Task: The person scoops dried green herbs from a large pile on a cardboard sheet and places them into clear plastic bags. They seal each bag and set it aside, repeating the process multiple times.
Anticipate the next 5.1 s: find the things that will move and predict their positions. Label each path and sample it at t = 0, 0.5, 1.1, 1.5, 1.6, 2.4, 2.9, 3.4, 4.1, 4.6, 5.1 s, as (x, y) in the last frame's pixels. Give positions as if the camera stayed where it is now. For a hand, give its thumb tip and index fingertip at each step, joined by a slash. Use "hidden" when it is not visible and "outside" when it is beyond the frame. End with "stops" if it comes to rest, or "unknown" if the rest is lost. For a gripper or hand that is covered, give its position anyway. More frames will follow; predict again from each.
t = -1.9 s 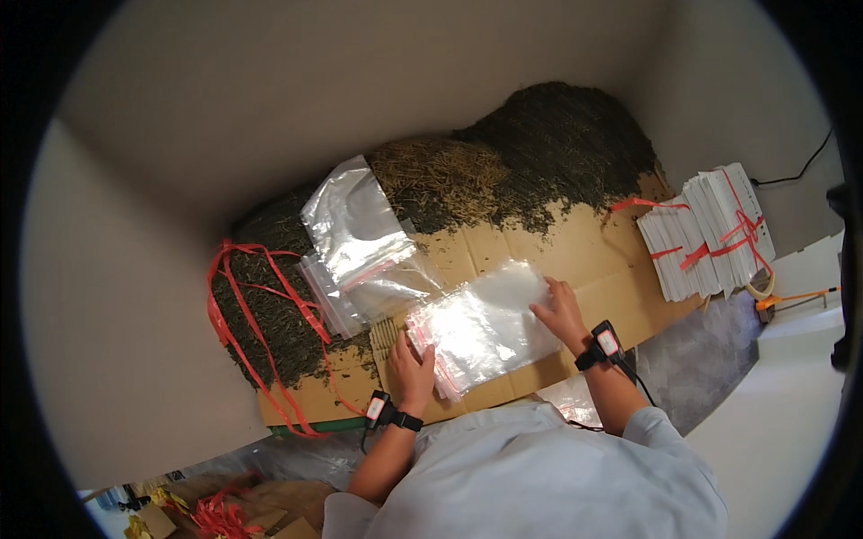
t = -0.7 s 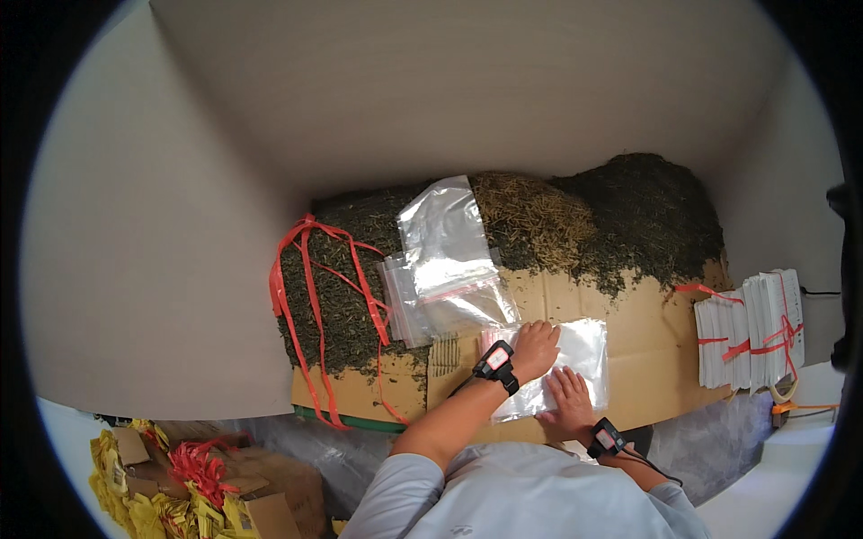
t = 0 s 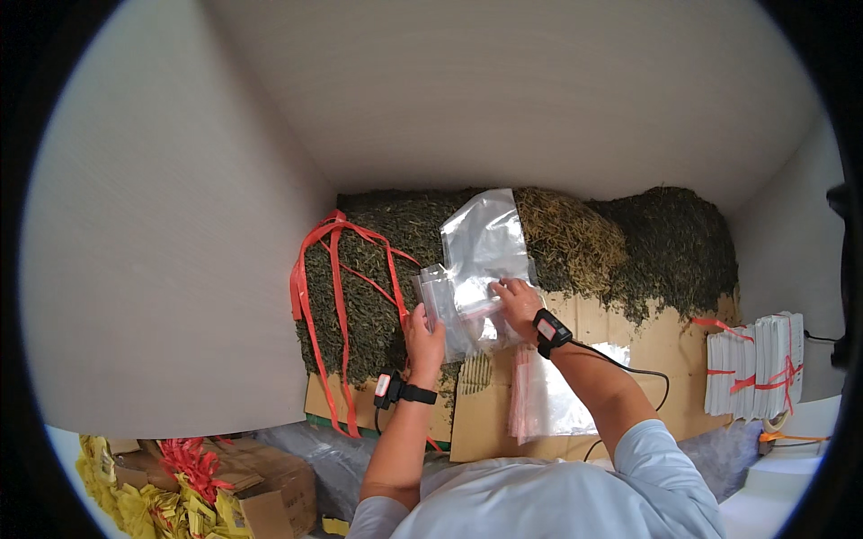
thin bunch of clear zip bags: (485, 253) (471, 274) (485, 318) (587, 370) (593, 378) (571, 391) hidden hidden hidden hidden hidden
thin bunch of clear zip bags: (456, 321) (495, 304) (495, 304) (495, 304) (495, 304) (495, 304) (485, 314) (484, 313) (532, 303) (541, 324) (555, 316)
left hand: (437, 323)/(421, 306) (491, 335)/(475, 304) (424, 326)/(443, 302) (526, 345)/(534, 337) (528, 356)/(534, 353) (531, 398)/(523, 363) (439, 316)/(414, 306) (443, 313)/(430, 313) (517, 328)/(507, 306) (524, 326)/(516, 311) (540, 337)/(533, 322)
right hand: (502, 307)/(495, 285) (473, 346)/(467, 306) (541, 343)/(563, 255) (630, 383)/(629, 373) (643, 381)/(642, 374) (600, 394)/(618, 374) (604, 378)/(612, 358) (601, 382)/(603, 368) (520, 310)/(509, 292) (554, 311)/(532, 298) (540, 315)/(525, 300)

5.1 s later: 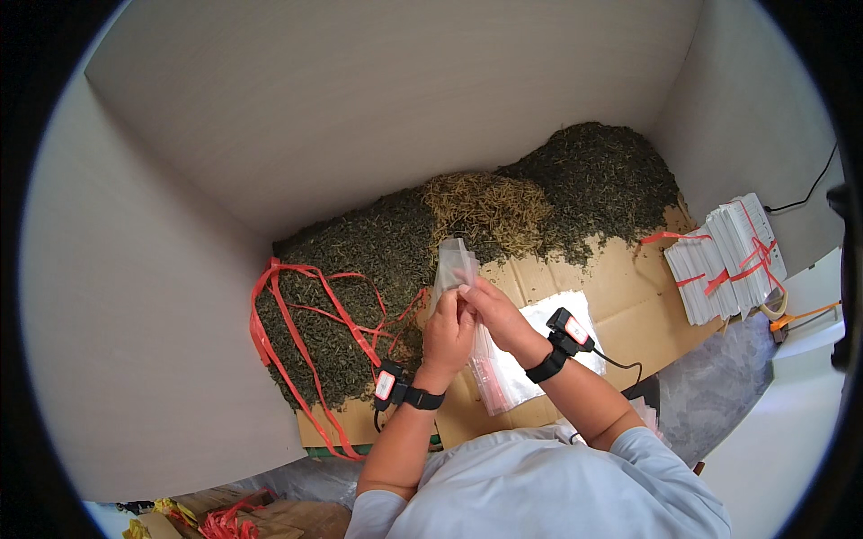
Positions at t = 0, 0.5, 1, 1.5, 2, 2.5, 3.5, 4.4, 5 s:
thin bunch of clear zip bags: (456, 280) (457, 280) (462, 293) (480, 285) (500, 280) (578, 317) (553, 348) hidden hidden
left hand: (474, 308)/(461, 295) (479, 312)/(469, 311) (473, 321)/(466, 320) (476, 320)/(460, 305) (472, 302)/(460, 298) (545, 313)/(542, 285) (493, 368)/(465, 344) (529, 324)/(530, 318) (511, 317)/(514, 308)
right hand: (463, 287)/(448, 278) (478, 278)/(452, 279) (487, 279)/(462, 277) (470, 297)/(454, 302) (480, 294)/(460, 280) (562, 282)/(529, 285) (571, 346)/(586, 318) (538, 399)/(527, 367) (527, 305)/(517, 303)

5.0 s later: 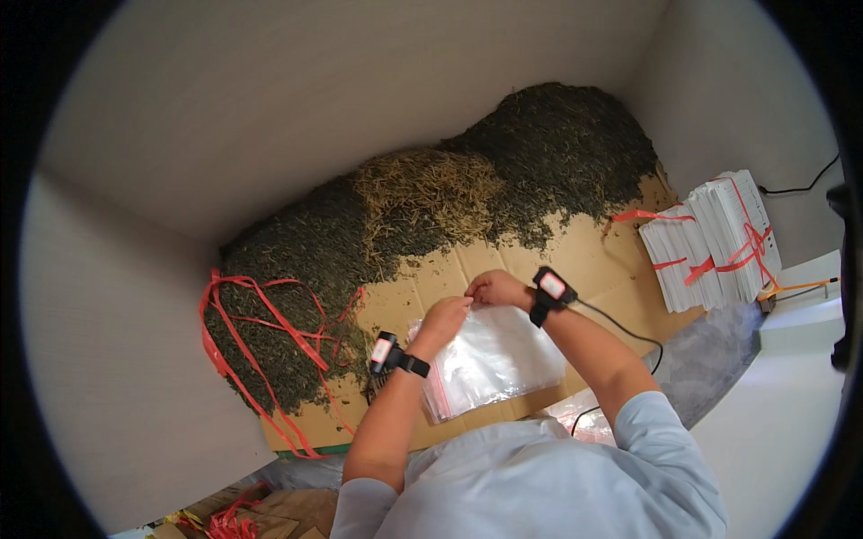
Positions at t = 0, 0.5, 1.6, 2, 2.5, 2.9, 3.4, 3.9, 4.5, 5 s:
left hand: (461, 309)/(465, 297) (401, 277)/(402, 269) (452, 350)/(458, 325) (439, 377)/(441, 352) (440, 370)/(439, 350) (538, 444)/(550, 435) (535, 418)/(544, 400) (533, 425)/(547, 406) (550, 403)/(549, 404) (559, 410)/(558, 410)
right hand: (481, 293)/(470, 290) (498, 246)/(487, 239) (500, 357)/(511, 329) (521, 335)/(528, 316) (550, 409)/(562, 396) (553, 455)/(557, 450) (545, 445)/(551, 448) (548, 447)/(551, 452) (602, 426)/(599, 431) (565, 423)/(560, 419)

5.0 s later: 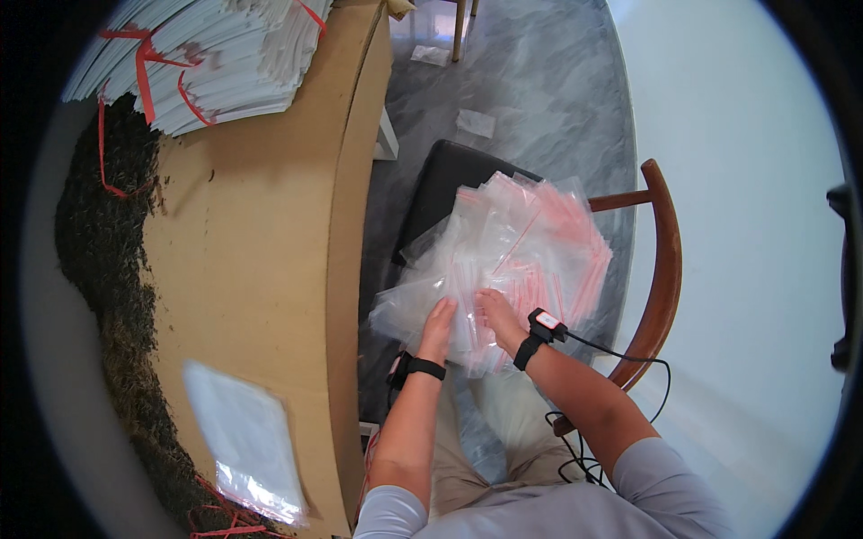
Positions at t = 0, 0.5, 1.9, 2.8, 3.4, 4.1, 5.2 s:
thin bunch of clear zip bags: (434, 305) (431, 303) (434, 345) (269, 474) outside (299, 510) (249, 440)
left hand: (453, 300)/(459, 295) (456, 313)/(458, 306) (426, 375)/(424, 343) (190, 485)/(194, 436) outside/(348, 496) (270, 533)/(271, 523) (209, 423)/(185, 414)
right hand: (479, 298)/(473, 298) (509, 255)/(519, 251) (479, 427)/(449, 398) (603, 224)/(590, 192) (381, 538)/(321, 516) (344, 469)/(326, 447) (319, 449)/(256, 430)

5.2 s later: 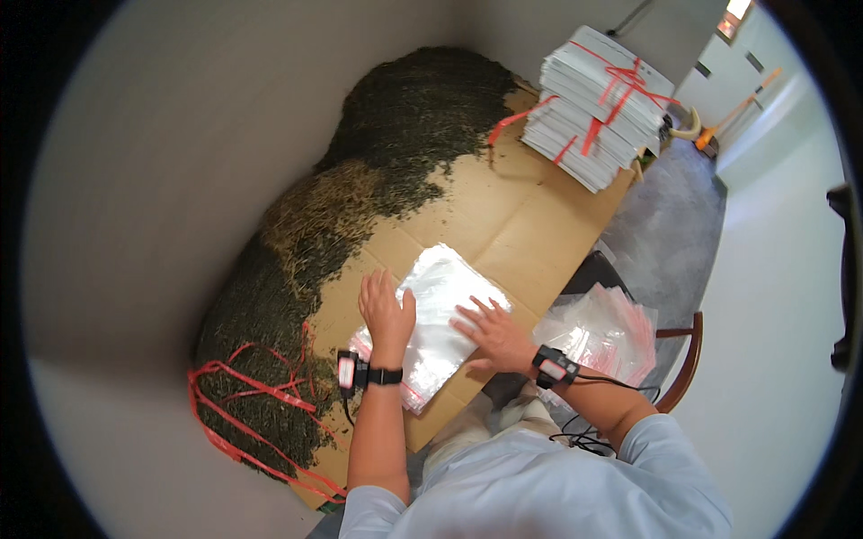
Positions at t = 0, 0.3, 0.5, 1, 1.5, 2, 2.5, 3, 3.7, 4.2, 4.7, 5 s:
thick bundle of clear zip bags: (591, 345) (591, 345) (591, 345) (562, 353) (559, 361) (559, 362) (559, 361) (560, 359) (587, 355) (638, 273) (509, 193) (511, 215)
left hand: (405, 292)/(385, 273) (414, 288)/(401, 267) (407, 296)/(396, 272) (562, 357)/(570, 341) (562, 387)/(562, 368) (568, 394)/(565, 367) (559, 383)/(559, 363) (570, 392)/(568, 363) (592, 367)/(584, 351) (631, 322)/(623, 289) (539, 225)/(529, 180) (529, 242)/(518, 213)
right hand: (472, 362)/(454, 318) (453, 366)/(429, 323) (447, 370)/(425, 327) (596, 360)/(611, 354) (589, 382)/(601, 380) (582, 379)/(585, 375) (589, 376)/(587, 370) (580, 374)/(580, 365) (597, 363)/(591, 353) (636, 315)/(630, 282) (542, 220)/(532, 202) (559, 240)/(551, 231)

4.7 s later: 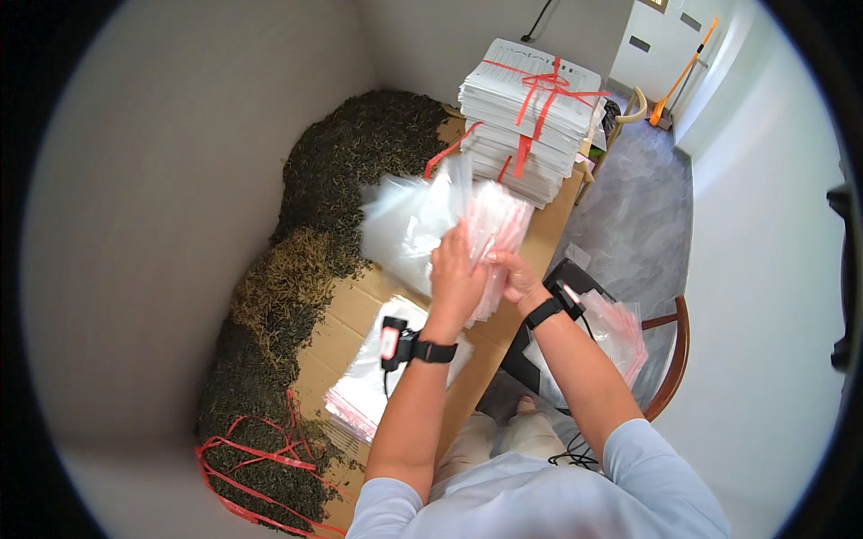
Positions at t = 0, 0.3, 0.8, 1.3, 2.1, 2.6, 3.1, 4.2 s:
thick bundle of clear zip bags: (448, 236) (461, 251) (508, 272) (517, 275) (609, 224) (486, 276) (441, 241) (454, 245)
small bundle of clear zip bags: hidden hidden (439, 249) (439, 250) (438, 235) (413, 218) stops
left hand: (483, 261)/(463, 219) (484, 274)/(468, 248) (479, 276)/(466, 257) (446, 263)/(438, 241) (475, 275)/(479, 251) (382, 315)/(415, 275) (400, 302)/(382, 280) (394, 248)/(395, 235)
right hand: (486, 255)/(475, 237) (514, 265)/(505, 257) (529, 272)/(523, 264) (540, 276)/(539, 258) (647, 243)/(623, 205) (579, 243)/(546, 212) (506, 239)/(485, 211) (501, 218)/(483, 210)

